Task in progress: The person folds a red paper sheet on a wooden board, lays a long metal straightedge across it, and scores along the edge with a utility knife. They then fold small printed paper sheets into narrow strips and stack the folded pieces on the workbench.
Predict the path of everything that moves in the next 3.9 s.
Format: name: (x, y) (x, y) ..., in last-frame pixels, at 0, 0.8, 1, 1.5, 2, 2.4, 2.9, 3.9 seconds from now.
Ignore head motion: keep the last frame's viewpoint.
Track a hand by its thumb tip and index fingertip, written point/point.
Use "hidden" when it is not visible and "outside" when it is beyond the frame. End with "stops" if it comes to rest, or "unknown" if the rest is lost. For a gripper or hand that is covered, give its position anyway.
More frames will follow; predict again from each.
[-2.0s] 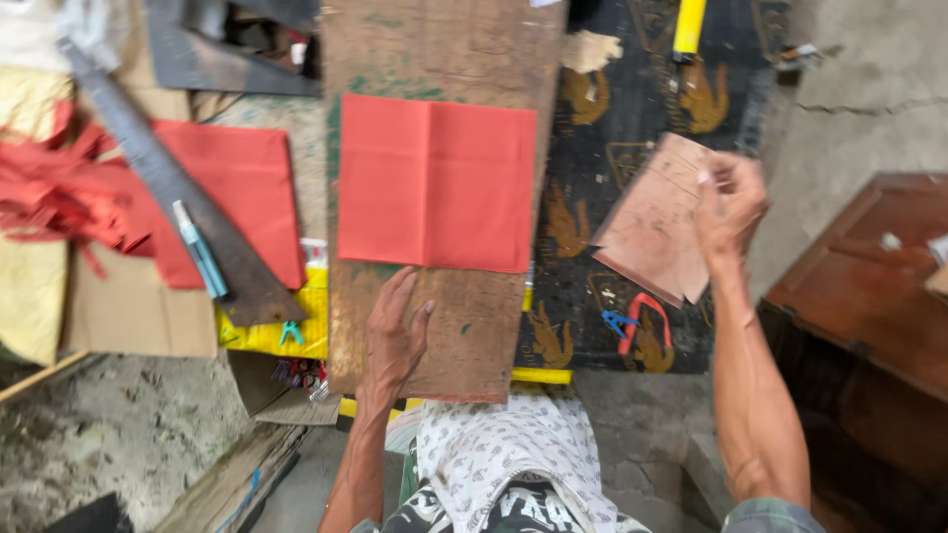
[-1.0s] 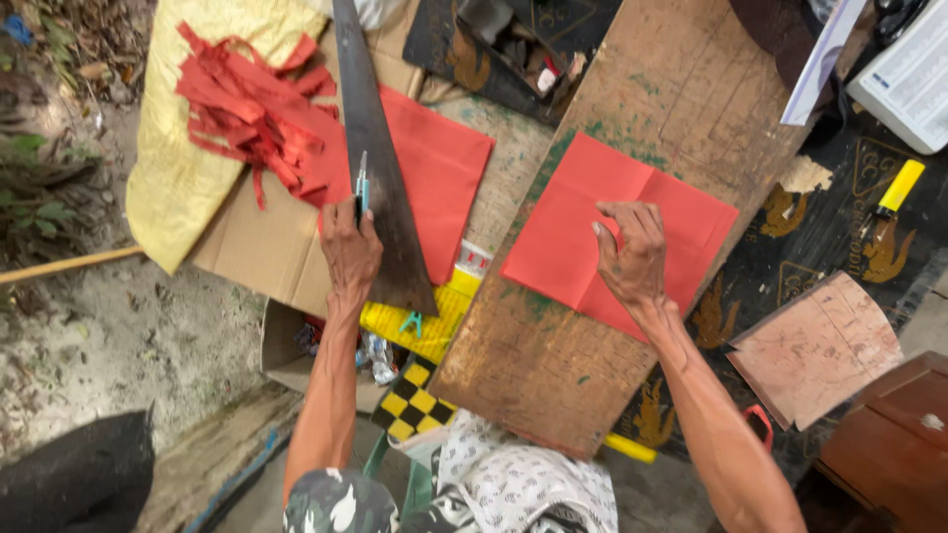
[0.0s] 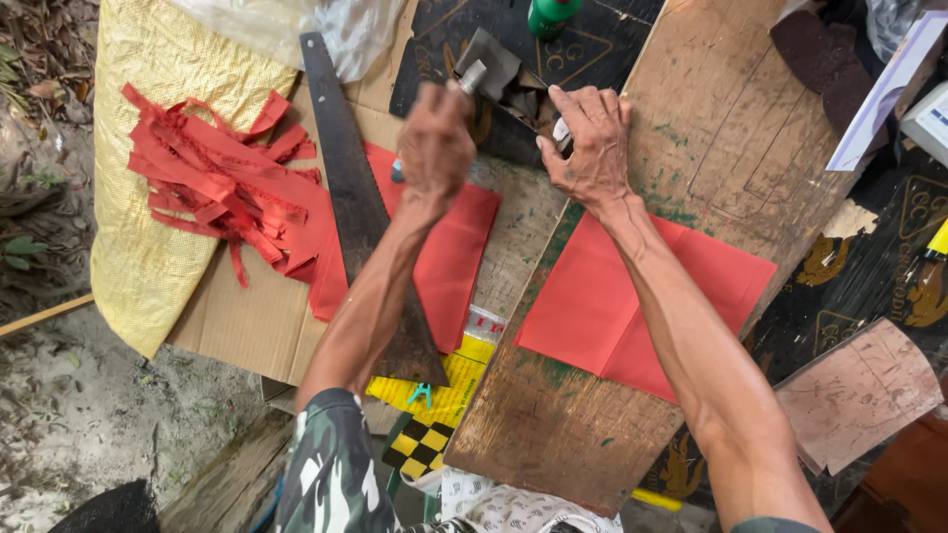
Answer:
light blue utility knife: (449, 104) (456, 108) (453, 105) (444, 89) (458, 95) (457, 90) (446, 77) (341, 328)
left hand: (458, 104)/(459, 93) (454, 101)/(458, 89) (453, 98)/(454, 84) (459, 101)/(462, 93) (453, 89)/(463, 113) (454, 91)/(467, 108) (453, 70)/(449, 71) (355, 310)/(355, 319)
right hand: (541, 142)/(552, 86) (540, 141)/(552, 81) (541, 140)/(553, 80) (543, 140)/(555, 79) (542, 139)/(554, 80) (542, 141)/(554, 85) (543, 141)/(556, 82) (785, 214)/(793, 198)

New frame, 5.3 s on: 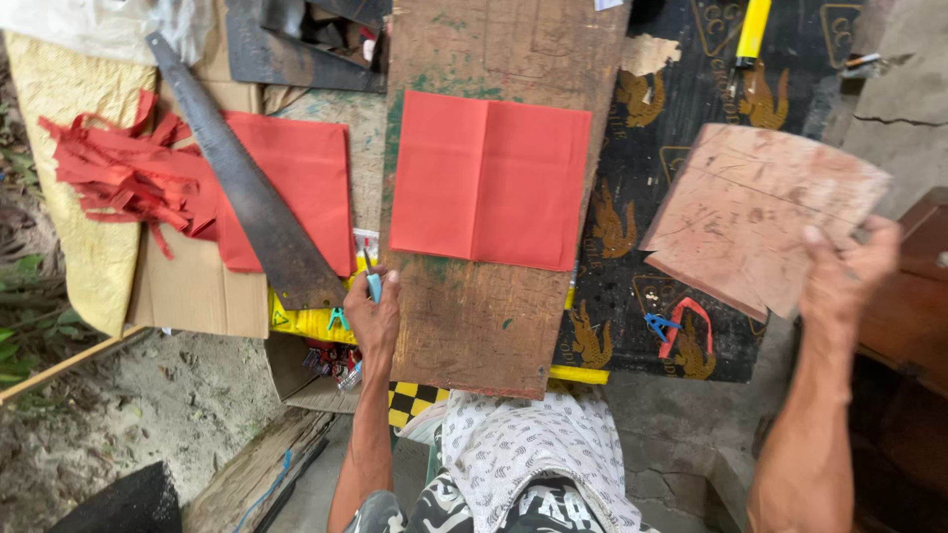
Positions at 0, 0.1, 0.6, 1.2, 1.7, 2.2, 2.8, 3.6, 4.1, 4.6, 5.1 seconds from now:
light blue utility knife: (373, 284) (380, 275) (389, 195) (393, 182) stops
scratched pinkish-brown template sheet: (758, 216) (765, 208) (494, 182) (482, 179) stops
left hand: (392, 272)/(386, 271) (402, 262)/(395, 258) (419, 185)/(419, 185) (415, 181)/(411, 182) (417, 180)/(413, 187) stops
right hand: (810, 225)/(852, 209) (809, 225)/(847, 205) (537, 176)/(553, 153) (528, 173)/(543, 152) (529, 171)/(545, 149) (527, 170)/(546, 151) (526, 173)/(545, 152) (531, 172)/(549, 154) (529, 170)/(548, 154) (535, 175)/(561, 150) (480, 223)/(493, 161)

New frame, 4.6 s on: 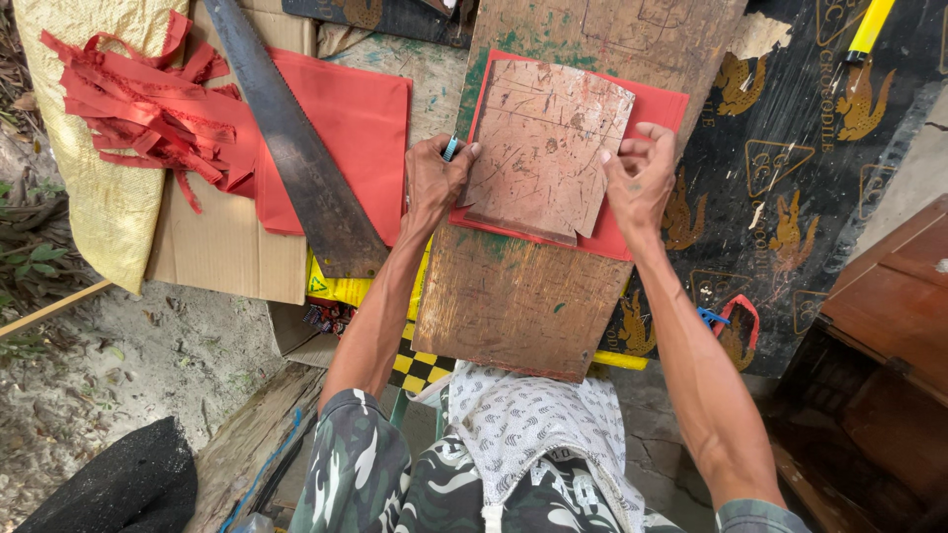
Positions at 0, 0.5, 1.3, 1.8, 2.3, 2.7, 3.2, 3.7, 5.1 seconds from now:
light blue utility knife: (449, 150) (449, 149) (448, 149) (447, 149) (447, 149) (446, 150) (446, 150) (445, 151) (292, 241)
left hand: (476, 143)/(467, 156) (474, 145)/(466, 157) (472, 145)/(460, 159) (470, 146)/(459, 158) (470, 147)/(460, 158) (470, 147)/(460, 159) (470, 146)/(459, 159) (469, 146)/(460, 160) (330, 229)/(288, 223)
right hand: (603, 155)/(635, 130) (535, 200)/(560, 134) (548, 210)/(594, 127) (554, 207)/(608, 127) (605, 174)/(625, 126) (618, 171)/(631, 121) (616, 171)/(633, 119) (614, 169)/(622, 125) (554, 199)/(586, 124)

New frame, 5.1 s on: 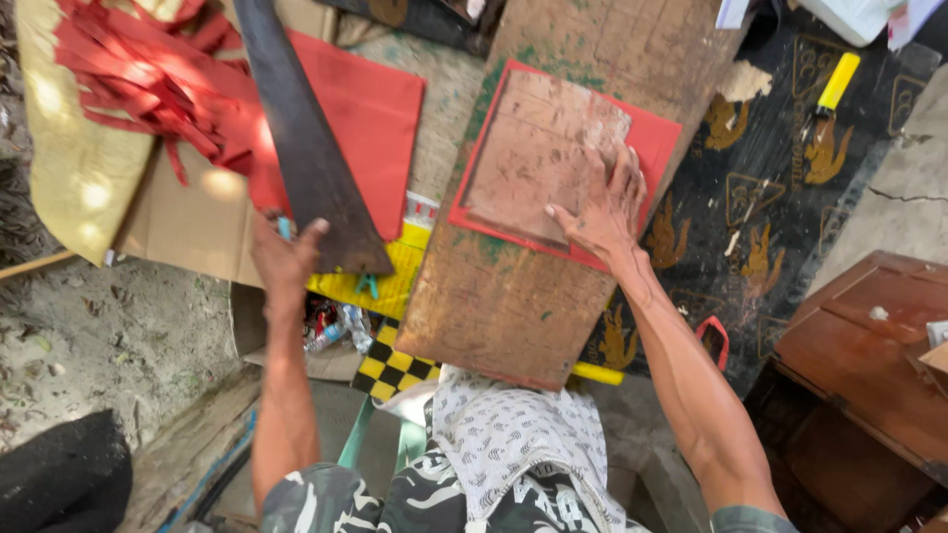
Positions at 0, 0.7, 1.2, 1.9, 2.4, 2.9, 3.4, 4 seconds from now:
light blue utility knife: (286, 230) (519, 326) (538, 316) (544, 311) (546, 310) (548, 310) (548, 311) (470, 215)
long dark metal saw blade straightedge: (302, 136) (611, 242) (621, 239) (618, 239) (619, 239) (620, 240) (619, 239) (620, 221)
left hand: (327, 221)/(283, 211) (542, 322)/(541, 318) (559, 307)/(559, 309) (563, 299)/(556, 312) (565, 300)/(559, 315) (567, 301)/(556, 321) (568, 301)/(556, 319) (492, 207)/(470, 194)
right hand: (552, 215)/(590, 147) (650, 158)/(640, 123) (617, 178)/(640, 129) (619, 188)/(639, 137) (607, 204)/(638, 137) (598, 237)/(641, 136) (597, 238)/(643, 137) (594, 234)/(636, 150)

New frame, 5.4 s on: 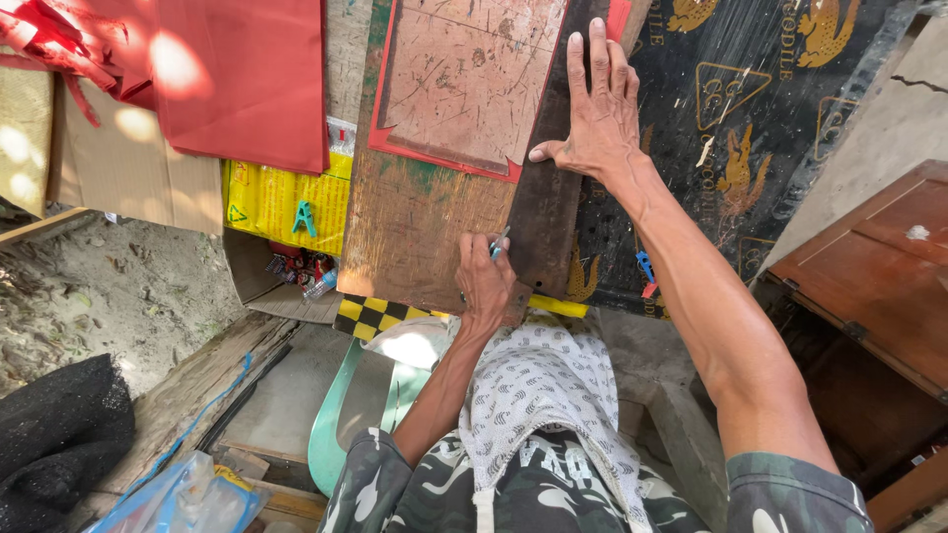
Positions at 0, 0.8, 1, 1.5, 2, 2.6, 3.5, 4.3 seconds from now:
light blue utility knife: (498, 247) (492, 254) (492, 258) (418, 205) (432, 176) (408, 205) (388, 117) (448, 167)
scratched pinkish-brown template sheet: (468, 74) (468, 74) (468, 74) (468, 74) (468, 74) (655, 13) (764, 70) (764, 70)
left hand: (506, 246)/(497, 242) (502, 244)/(492, 246) (506, 248)/(494, 248) (439, 189)/(427, 184) (452, 169)/(430, 155) (434, 191)/(414, 185) (411, 105)/(387, 91) (467, 154)/(456, 131)
right hand: (536, 164)/(581, 39) (536, 160)/(582, 36) (536, 160)/(582, 34) (543, 82)/(570, 27) (522, 73)/outside (755, 5)/outside (497, 112)/(512, 14) (477, 130)/(484, 31)

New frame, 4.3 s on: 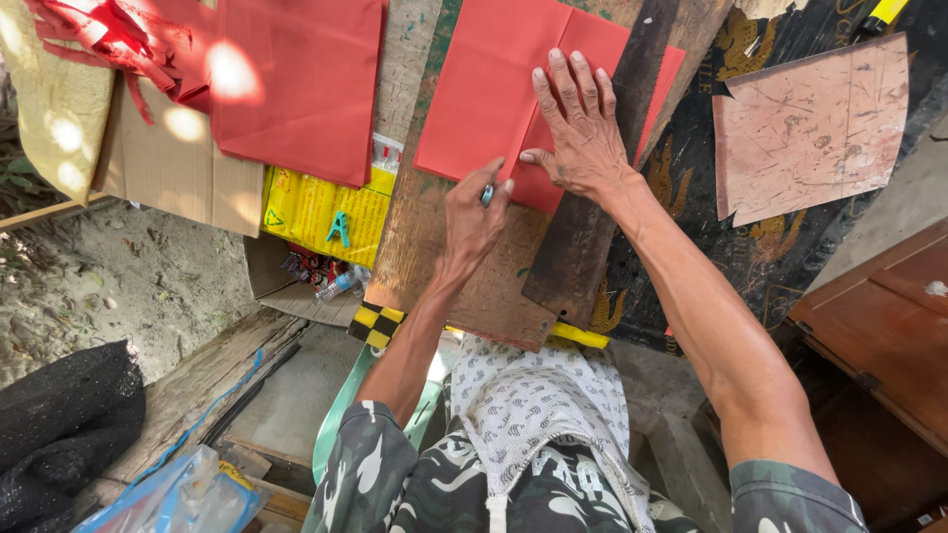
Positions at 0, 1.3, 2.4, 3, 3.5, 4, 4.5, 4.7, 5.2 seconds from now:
light blue utility knife: (487, 194) (501, 181) (494, 185) (594, 91) (605, 71) (606, 70) (606, 69) (607, 70) (607, 82)
left hand: (508, 183)/(498, 160) (518, 177)/(494, 128) (517, 172)/(484, 134) (607, 91)/(601, 70) (614, 70)/(613, 60) (611, 70)/(605, 78) (616, 70)/(606, 78) (618, 71)/(605, 80) (613, 77)/(605, 87)
right hand: (518, 160)/(538, 68) (577, 188)/(610, 109) (578, 197)/(620, 82) (588, 195)/(626, 73) (578, 189)/(623, 73) (570, 187)/(620, 70) (582, 190)/(616, 73) (581, 193)/(613, 76) (586, 186)/(617, 73)

